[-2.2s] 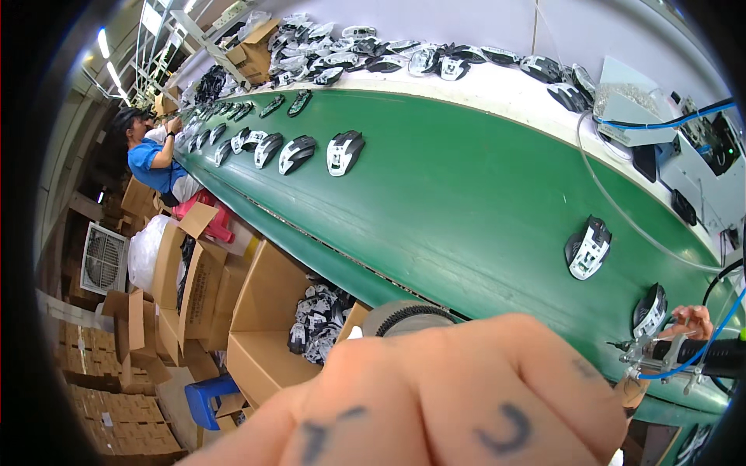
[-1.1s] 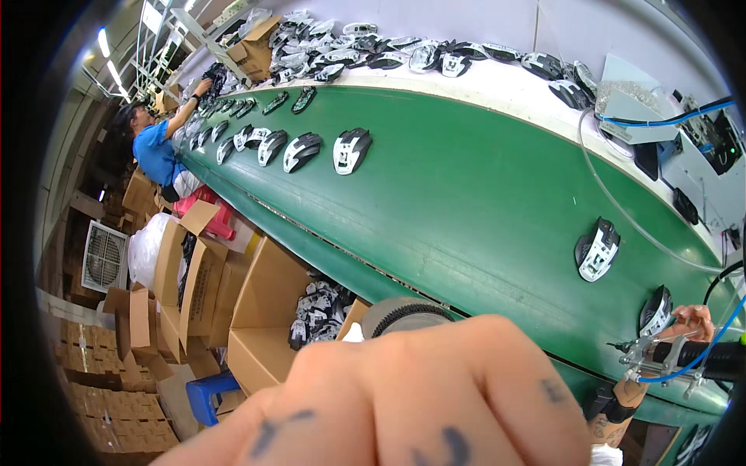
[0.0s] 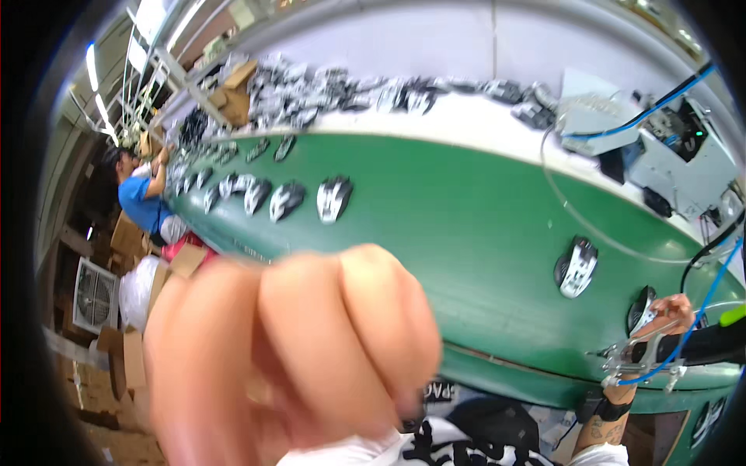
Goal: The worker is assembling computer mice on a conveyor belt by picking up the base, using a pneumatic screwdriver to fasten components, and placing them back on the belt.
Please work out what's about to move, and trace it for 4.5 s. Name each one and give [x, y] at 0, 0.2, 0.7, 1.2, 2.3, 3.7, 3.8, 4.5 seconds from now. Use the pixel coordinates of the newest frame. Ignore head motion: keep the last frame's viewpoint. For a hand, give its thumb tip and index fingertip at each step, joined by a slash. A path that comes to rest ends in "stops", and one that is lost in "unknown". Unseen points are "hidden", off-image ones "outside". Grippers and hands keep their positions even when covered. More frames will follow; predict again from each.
left hand: [195, 430]/[228, 462] [312, 119]/[308, 108] [345, 104]/[343, 98] [358, 109]/[347, 94] [404, 276]/[401, 263] [467, 206]/[450, 219] [466, 206]/[448, 220] [467, 212]/[445, 226]
right hand: [688, 310]/[680, 306] [665, 321]/[662, 309] [658, 314]/[662, 302] [664, 324]/[665, 314] [667, 309]/[658, 296] [653, 326]/[654, 300] [652, 327]/[654, 300] [654, 305]/[648, 299]

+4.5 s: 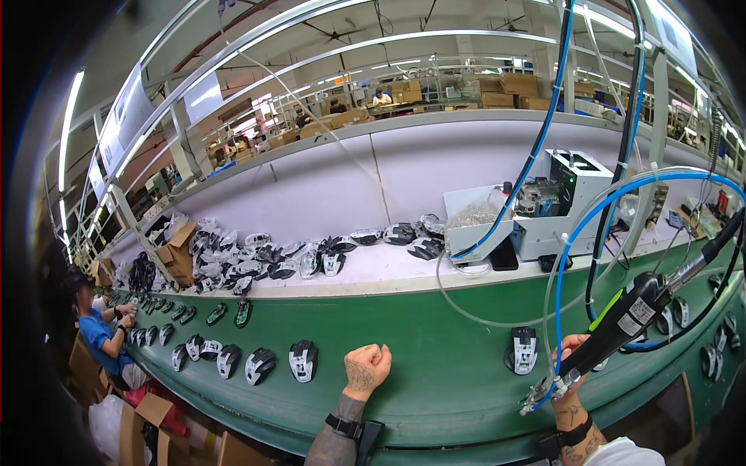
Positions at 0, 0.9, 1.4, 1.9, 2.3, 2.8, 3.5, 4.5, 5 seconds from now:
black and white mouse shell: [303, 360] [303, 360] [303, 360] [303, 360] [303, 360] [303, 360] [303, 360] [263, 346] [236, 353]
black and white mouse shell: [260, 365] [260, 365] [260, 365] [260, 365] [260, 365] [260, 365] [260, 365] [267, 356] [245, 357]
black and white mouse shell: [228, 360] [228, 360] [228, 360] [228, 360] [228, 360] [228, 360] [228, 360] [245, 360] [251, 360]
left hand: [385, 346]/[371, 363] [397, 353]/[381, 369] [400, 353]/[382, 368] [400, 353]/[383, 368] [400, 354]/[385, 367] [407, 353]/[391, 364] [377, 344]/[370, 343] [274, 358]/[251, 334] [257, 370]/[225, 344]
right hand: [566, 348]/[562, 345] [576, 361]/[574, 351] [560, 359]/[568, 342] [570, 355]/[573, 337] [562, 353]/[564, 354] [565, 347]/[573, 327] [565, 345]/[575, 324] [555, 356]/[564, 332] [561, 351]/[569, 330]

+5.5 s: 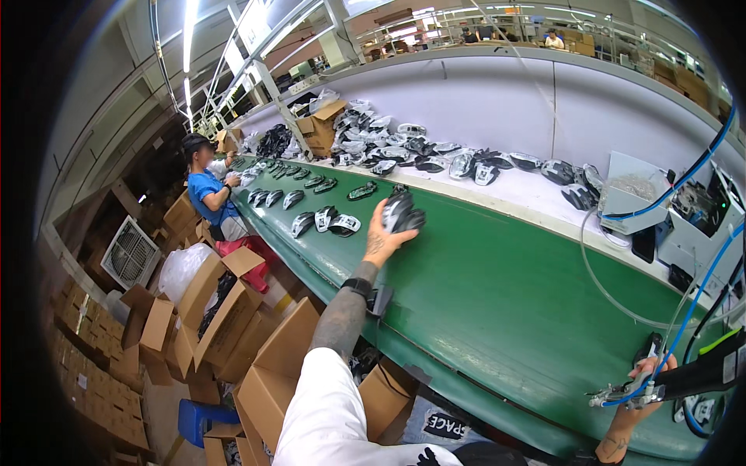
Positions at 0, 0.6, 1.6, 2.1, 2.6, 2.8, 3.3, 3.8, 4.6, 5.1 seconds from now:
black and white mouse shell: [396, 211] [568, 195] [522, 196] stops
black and white mouse shell: [404, 217] [574, 201] [554, 218] stops
black and white mouse shell: [413, 221] [581, 207] [582, 224] stops
left hand: [418, 232]/[390, 199] [574, 215]/[551, 177] [529, 201]/[508, 183] [473, 218]/[470, 215] [466, 230]/[459, 222] [473, 233]/[466, 223] [487, 244]/[484, 234] [494, 272]/[490, 257] unknown
right hand: [655, 366]/[663, 353] [634, 366]/[653, 355] [628, 368]/[648, 354] [633, 364]/[650, 351] [648, 363]/[656, 356] stops

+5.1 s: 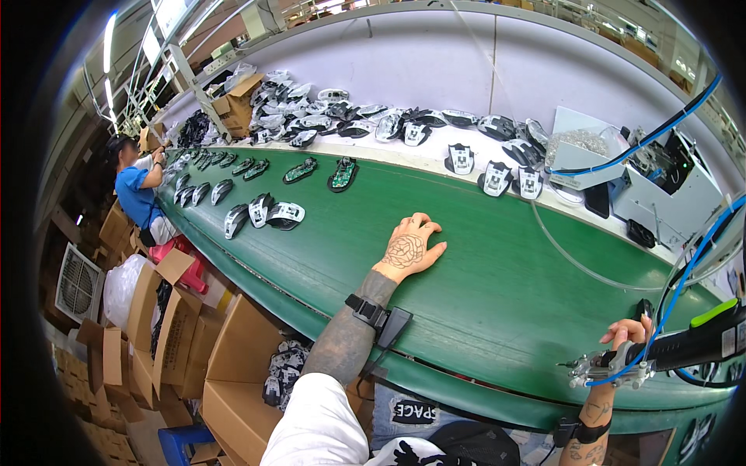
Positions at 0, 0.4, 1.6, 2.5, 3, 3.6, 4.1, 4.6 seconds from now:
black and white mouse shell: [286, 216] [286, 216] [286, 216] [286, 216] [286, 216] [286, 216] [286, 216] [330, 215]
left hand: [442, 246]/[437, 229] [444, 247]/[439, 231] [450, 252]/[447, 236] [454, 257]/[452, 238] [457, 260]/[455, 241] [459, 262]/[458, 243] [419, 231]/[410, 214] [339, 205]/[320, 198]

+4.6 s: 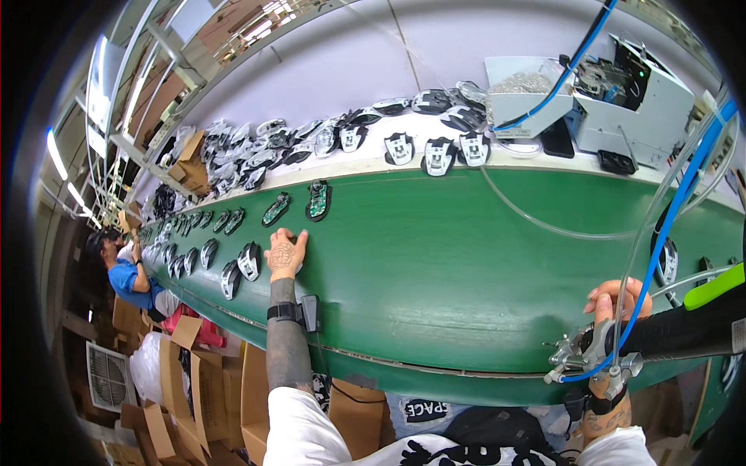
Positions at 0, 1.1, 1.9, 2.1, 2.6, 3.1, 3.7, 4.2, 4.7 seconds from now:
black and white mouse shell: [289, 249] [331, 215] [334, 220] [334, 220] [334, 220] [343, 217] [471, 251] [493, 281] [494, 292]
black and white mouse shell: [249, 261] [249, 261] [256, 252] [269, 208] [288, 202] [309, 247] stops
black mouse base with circuit board: [317, 199] [330, 219] hidden hidden hidden hidden [471, 251] [493, 282] [494, 292]
black and green pneumatic screwdriver: [688, 330] [688, 330] [688, 330] [688, 330] [688, 330] [696, 303] hidden [712, 280] [710, 301]
left hand: [300, 234]/[283, 232] [352, 202]/[335, 189] [267, 250]/[242, 248] [275, 216]/[251, 197] [296, 214]/[287, 193] [352, 200]/[332, 191] [453, 224]/[470, 210] [480, 259]/[503, 242] [484, 268]/[517, 252]
right hand: [598, 296]/[625, 276] [612, 299]/[639, 272] [607, 303]/[634, 280] [604, 303]/[632, 275] [618, 298]/[643, 271] [662, 304]/[639, 278] [649, 275]/[667, 233] [661, 203]/[677, 164] [651, 215]/[674, 174]

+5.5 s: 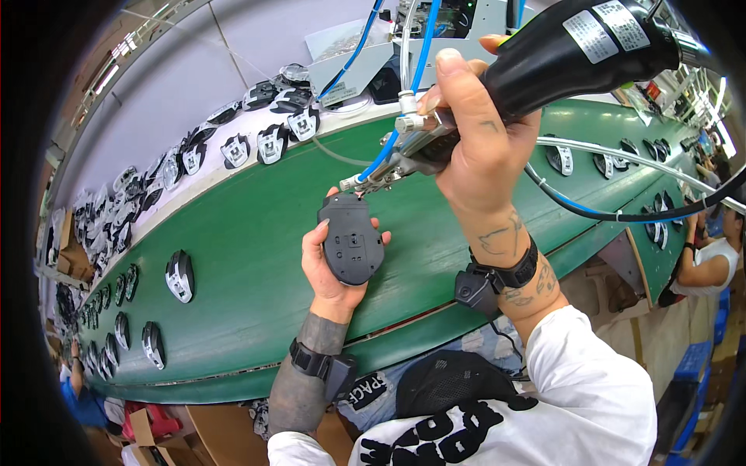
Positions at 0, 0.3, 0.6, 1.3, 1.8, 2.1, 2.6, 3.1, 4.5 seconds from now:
black and white mouse shell: [351, 239] [351, 239] [350, 235] [318, 228] [316, 229] [314, 232] [327, 233] [338, 230] [420, 217]
black and white mouse shell: [179, 276] [179, 276] [179, 276] [179, 276] [179, 276] [179, 276] [179, 276] [179, 276] [366, 240]
black mouse base with circuit board: [351, 239] [351, 239] [350, 235] [318, 228] [316, 228] [315, 231] [327, 233] [344, 230] hidden
black and green pneumatic screwdriver: [530, 77] [529, 75] [539, 76] [519, 101] [522, 103] [516, 104] [530, 125] [493, 103] [552, 83]
left hand: [321, 224]/[337, 189] [321, 223]/[342, 193] [322, 220]/[334, 189] [288, 217]/[297, 185] [284, 219]/[291, 185] [282, 222]/[289, 192] [300, 221]/[311, 195] [330, 211]/[325, 194] [344, 224]/[372, 202]
right hand: [443, 66]/[470, 38] [442, 71]/[472, 39] [455, 68]/[484, 36] [410, 116]/[433, 56] [416, 115]/[440, 53] [400, 121]/[423, 51] [444, 114]/[444, 60] [399, 127]/[412, 54] [502, 52]/[509, 34]

